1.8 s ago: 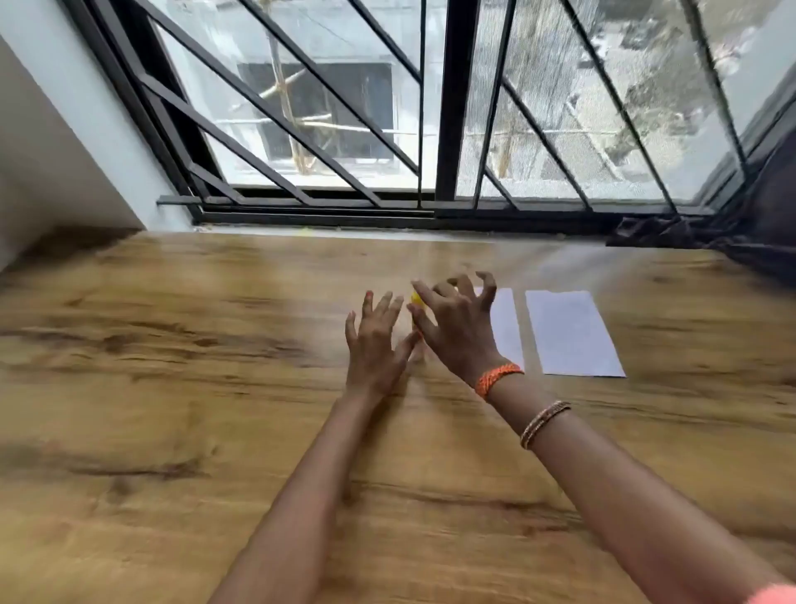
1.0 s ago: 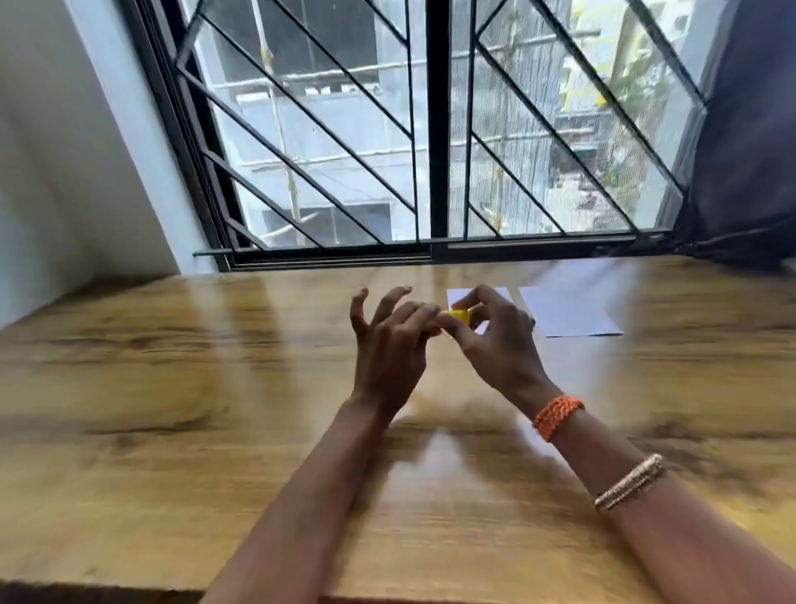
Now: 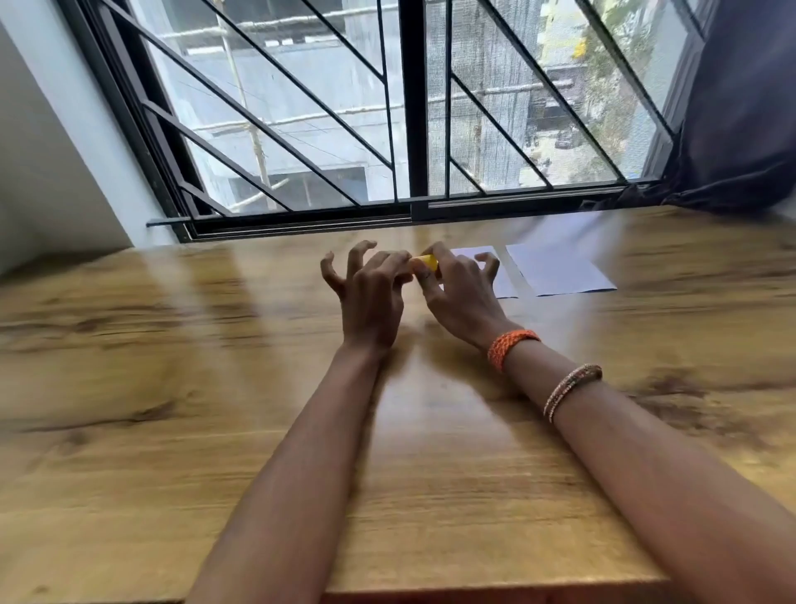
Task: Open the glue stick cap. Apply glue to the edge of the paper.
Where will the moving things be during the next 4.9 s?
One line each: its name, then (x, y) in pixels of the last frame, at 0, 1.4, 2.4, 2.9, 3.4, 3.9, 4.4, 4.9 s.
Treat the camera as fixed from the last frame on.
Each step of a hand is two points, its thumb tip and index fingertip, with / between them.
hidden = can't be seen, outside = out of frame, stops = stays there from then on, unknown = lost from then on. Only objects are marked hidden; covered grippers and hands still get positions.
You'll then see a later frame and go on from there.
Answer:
white glue stick with yellow base: (400, 266) (354, 269) (342, 260) (390, 248) (434, 251) (439, 257) (443, 250) (432, 246)
yellow glue stick cap: (425, 263) (389, 266) (363, 294) stops
left hand: (399, 274)/(408, 263) (353, 255)/(353, 253) (335, 241)/(339, 251) (384, 224)/(390, 242) (429, 244)/(442, 249) (435, 248)/(453, 252) (426, 239)/(462, 249) (435, 229)/(455, 238)
right hand: (415, 258)/(422, 258) (377, 263)/(390, 255) (351, 289)/(375, 256) (406, 262)/(398, 239) (436, 266)/(456, 267) (437, 276)/(454, 269) (444, 269)/(461, 259) (432, 262)/(450, 261)

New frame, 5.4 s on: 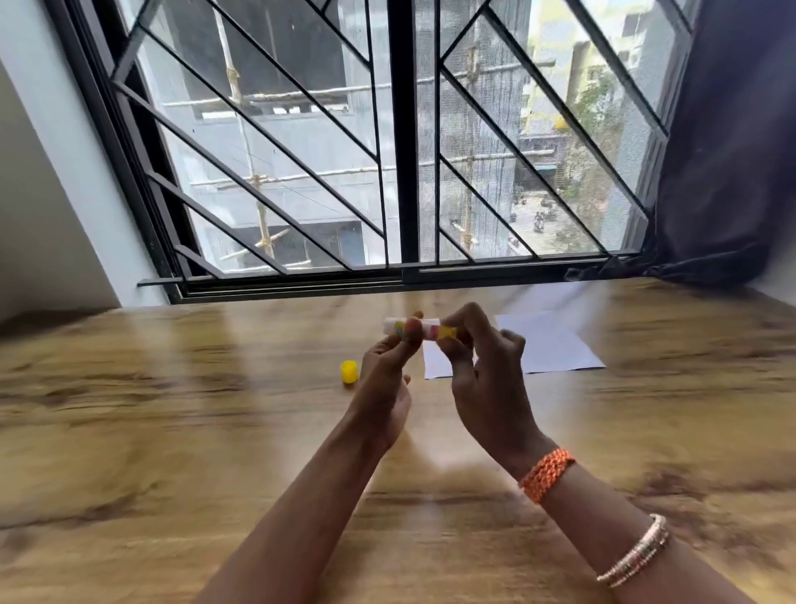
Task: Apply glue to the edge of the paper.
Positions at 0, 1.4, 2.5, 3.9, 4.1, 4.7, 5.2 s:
white glue stick with yellow base: (423, 329) (422, 331) (417, 335) (408, 334) (412, 327) (409, 336) (419, 334)
left hand: (417, 321)/(439, 316) (425, 325)/(445, 334) (420, 326)/(430, 334) (408, 316)/(427, 335) (420, 317)/(434, 330) (414, 320)/(433, 343) (416, 321)/(443, 337)
right hand: (441, 336)/(441, 332) (435, 353)/(447, 330) (430, 350)/(444, 345) (426, 356)/(428, 339) (424, 339)/(452, 348) (426, 361)/(425, 346) (425, 348)/(446, 348)

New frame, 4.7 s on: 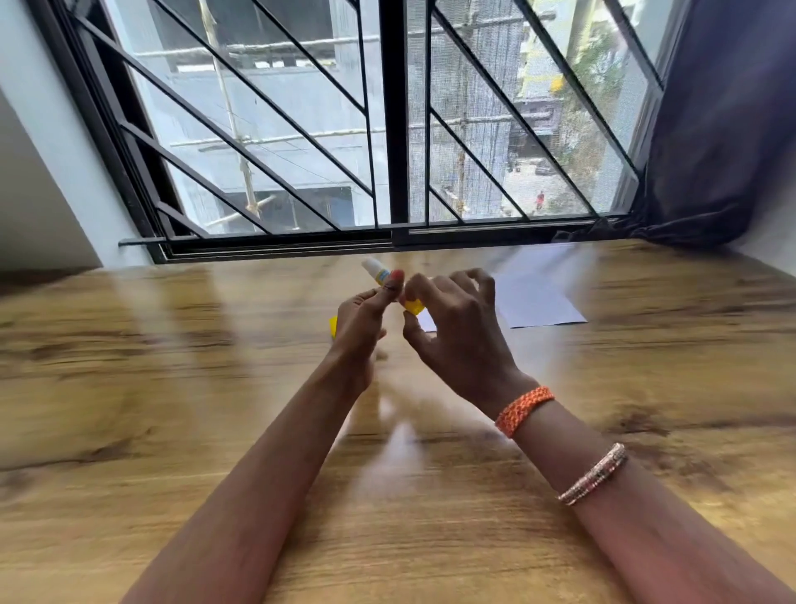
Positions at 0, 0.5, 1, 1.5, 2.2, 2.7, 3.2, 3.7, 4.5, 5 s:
white glue stick with yellow base: (396, 288) (405, 285) (404, 284) (407, 279) (401, 280) (408, 282) (404, 283) (406, 289) (527, 268) (518, 280)
white paper sheet: (429, 318) (429, 318) (429, 318) (429, 318) (429, 318) (429, 318) (429, 318) (429, 318) (452, 302) (474, 369)
left hand: (401, 272)/(420, 294) (403, 273)/(429, 288) (402, 269)/(426, 293) (405, 275)/(425, 274) (404, 273)/(418, 276) (406, 275)/(416, 272) (406, 279)/(419, 280) (421, 275)/(427, 294) (460, 326)/(448, 306) (430, 376)/(436, 378)
right hand: (412, 311)/(412, 297) (411, 298)/(432, 298) (410, 305)/(427, 296) (427, 282)/(439, 291) (421, 286)/(423, 295) (429, 287)/(425, 297) (417, 300)/(434, 289) (407, 302)/(399, 269) (521, 248)/(508, 258) (494, 264)/(506, 280)

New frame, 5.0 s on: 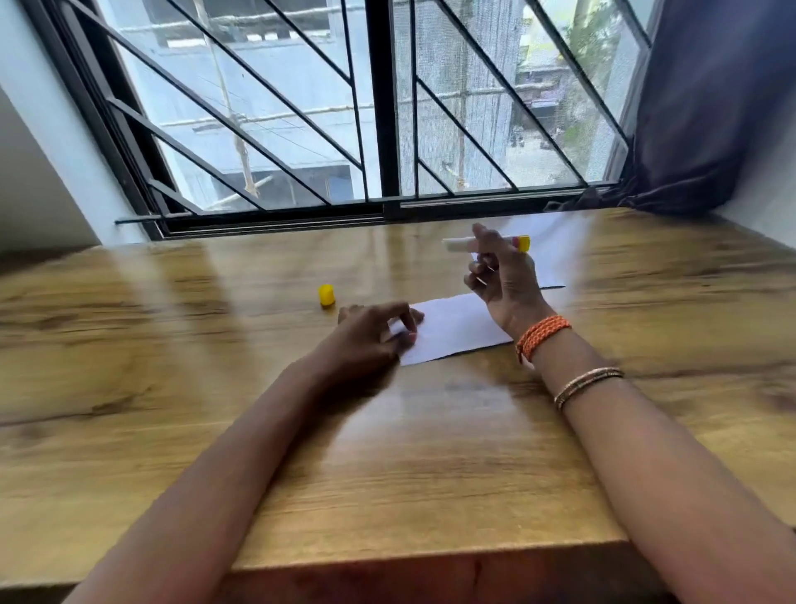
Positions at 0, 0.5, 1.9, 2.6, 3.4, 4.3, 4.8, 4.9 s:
white glue stick with yellow base: (494, 244) (440, 271) (408, 268) (395, 265) (436, 262) (495, 261) (505, 261) (504, 259)
white paper sheet: (448, 326) (429, 328) (442, 324) stops
left hand: (411, 336)/(416, 339) (399, 348)/(395, 315) (399, 343)/(403, 309) (398, 344)/(403, 313) (401, 343)/(404, 312) (400, 344)/(402, 314) (398, 327)/(412, 302) (431, 311)/(444, 295)
right hand: (471, 229)/(483, 244) (413, 270)/(418, 277) (393, 282)/(395, 280) (385, 284)/(389, 277) (430, 279)/(435, 275) (489, 278)/(488, 276) (495, 278)/(494, 273) (496, 276)/(494, 272)

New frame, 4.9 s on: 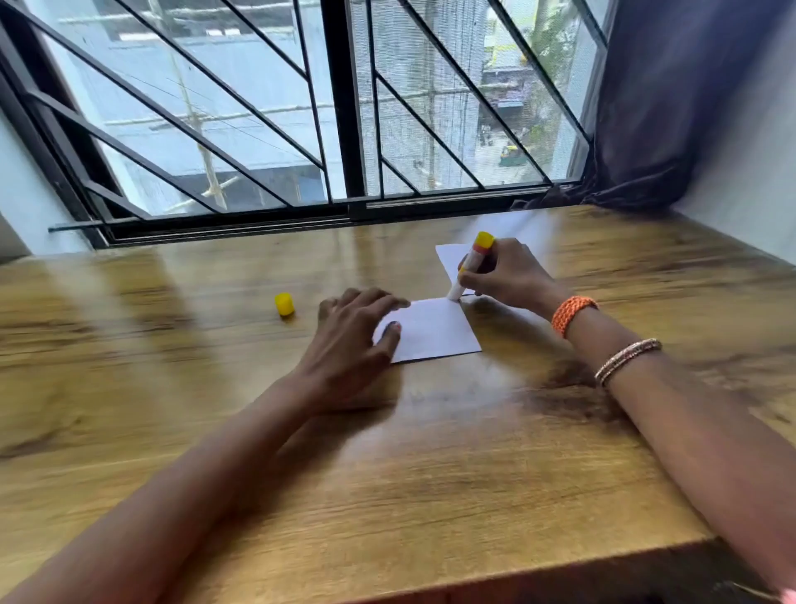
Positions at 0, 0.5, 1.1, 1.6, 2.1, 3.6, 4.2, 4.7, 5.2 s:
white glue stick with yellow base: (471, 262) (471, 269) (475, 269) (482, 281) (487, 300) (469, 267) (454, 268) (445, 269) (445, 270)
white paper sheet: (409, 330) (409, 330) (409, 330) (409, 330) (409, 330) (407, 351) stops
left hand: (396, 320)/(410, 301) (426, 318)/(444, 294) (424, 317)/(451, 293) (423, 319)/(448, 295) (422, 317)/(450, 293) (424, 329)/(401, 302) (416, 329)/(417, 305) stops
right hand: (464, 279)/(462, 275) (462, 283)/(463, 281) (466, 283)/(465, 280) (471, 296)/(476, 294) (478, 310)/(478, 313) (450, 267)/(460, 277) (439, 276)/(441, 276) (432, 279)/(436, 276) (431, 278)/(439, 279)

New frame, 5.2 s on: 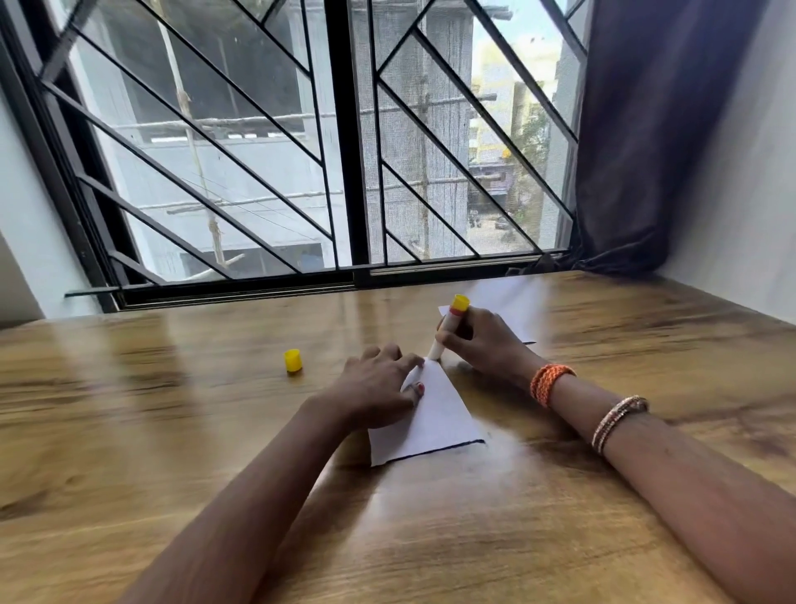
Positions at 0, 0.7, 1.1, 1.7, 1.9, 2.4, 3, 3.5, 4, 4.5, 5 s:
white glue stick with yellow base: (449, 324) (451, 334) (462, 343) (480, 366) (483, 376) (509, 339) (476, 336) (490, 344) (492, 349) (497, 363) (500, 383)
left hand: (423, 381)/(423, 353) (422, 380)/(424, 351) (423, 379)/(425, 354) (422, 381)/(425, 355) (421, 381)/(426, 356) (427, 429)/(438, 384) (425, 387)/(409, 363) (445, 409)/(456, 372) (446, 404)/(462, 374) stops
right hand: (436, 332)/(443, 333) (442, 346)/(445, 345) (449, 353)/(454, 355) (464, 372)/(477, 378) (468, 382)/(481, 390) (493, 338)/(494, 348) (460, 338)/(466, 350) (474, 340)/(480, 347) (475, 348)/(486, 357) (478, 363)/(490, 378) (483, 386)/(495, 398)

